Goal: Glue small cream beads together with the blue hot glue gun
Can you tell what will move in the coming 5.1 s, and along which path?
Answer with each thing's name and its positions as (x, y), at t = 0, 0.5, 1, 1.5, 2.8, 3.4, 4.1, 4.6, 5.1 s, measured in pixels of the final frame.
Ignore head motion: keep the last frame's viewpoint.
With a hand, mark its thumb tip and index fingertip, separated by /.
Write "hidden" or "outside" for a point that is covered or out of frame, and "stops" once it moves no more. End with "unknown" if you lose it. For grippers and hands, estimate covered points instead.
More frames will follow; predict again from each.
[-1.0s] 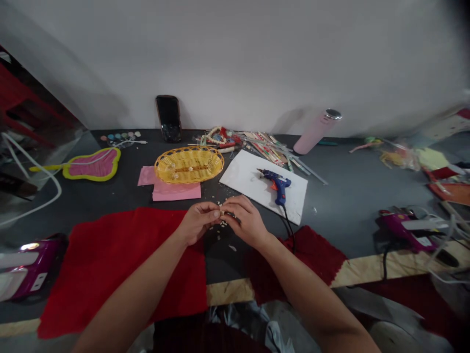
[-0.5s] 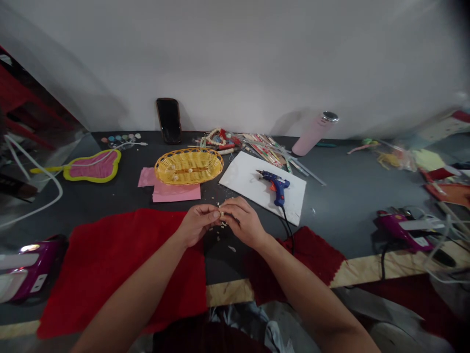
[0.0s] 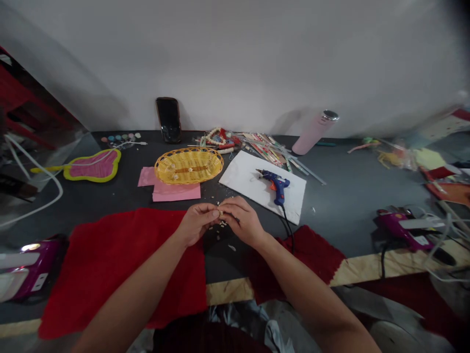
left hand: (219, 213)/(219, 214) (219, 214)/(222, 214) (219, 213)/(221, 215) (218, 213)/(220, 214) (210, 207)/(219, 212) (219, 218)/(217, 218) (217, 216)/(219, 218) (221, 216)/(221, 214) (221, 215)/(221, 218)
right hand: (223, 214)/(217, 210) (222, 217)/(219, 210) (224, 215)/(219, 210) (223, 216)/(217, 211) (222, 217)/(221, 213) (223, 218)/(218, 214) (238, 205)/(235, 211) (223, 215)/(221, 212) (224, 217)/(217, 210)

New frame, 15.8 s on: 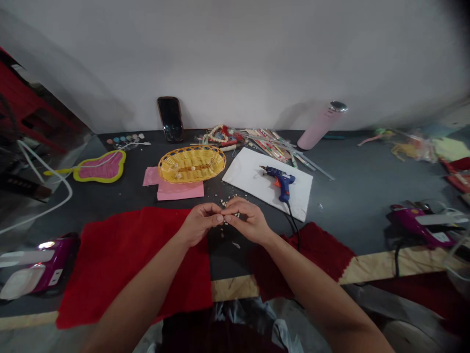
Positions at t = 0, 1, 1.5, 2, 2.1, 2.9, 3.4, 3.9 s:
small cream bead cluster: (223, 215) (178, 170) hidden hidden hidden hidden hidden hidden
left hand: (224, 218)/(223, 217) (181, 170)/(182, 167) (187, 167)/(189, 167) (196, 160)/(196, 158) (200, 169)/(199, 163) (225, 210)/(227, 205) (187, 172)/(188, 171) (183, 167)/(183, 167)
right hand: (227, 217)/(223, 216) (237, 203)/(238, 212) (232, 207)/(232, 211) (240, 199)/(234, 205) (243, 197)/(235, 201) (230, 208)/(230, 220) (255, 189)/(249, 198) (246, 192)/(243, 195)

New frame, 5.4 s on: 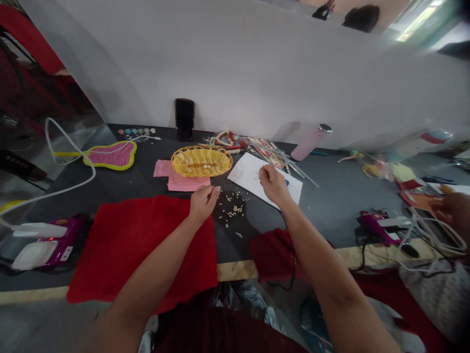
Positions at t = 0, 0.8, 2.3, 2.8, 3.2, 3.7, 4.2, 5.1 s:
left hand: (219, 189)/(219, 198) (254, 222)/(257, 215) (240, 203)/(242, 203) (238, 202)/(242, 198) (232, 198)/(238, 195) (242, 208)/(237, 212) (243, 207)/(235, 193) (243, 211)/(249, 209)
right hand: (262, 174)/(258, 174) (266, 213)/(264, 217) (254, 192)/(250, 191) (244, 200)/(242, 203) (247, 201)/(238, 200) (246, 203)/(245, 218) (249, 202)/(245, 208) (252, 203)/(249, 211)

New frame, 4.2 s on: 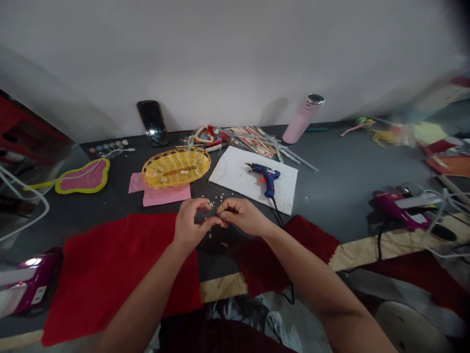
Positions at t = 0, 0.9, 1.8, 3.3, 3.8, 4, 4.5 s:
left hand: (218, 217)/(208, 202) (219, 221)/(225, 218) (219, 218)/(223, 206) (219, 217)/(214, 218) (199, 205)/(204, 202) (201, 212)/(206, 210) (200, 204)/(203, 204)
right hand: (219, 213)/(219, 218) (224, 212)/(223, 221) (217, 210)/(221, 219) (217, 215)/(222, 220) (236, 188)/(233, 188) (256, 186)/(252, 191) (297, 193)/(298, 188)

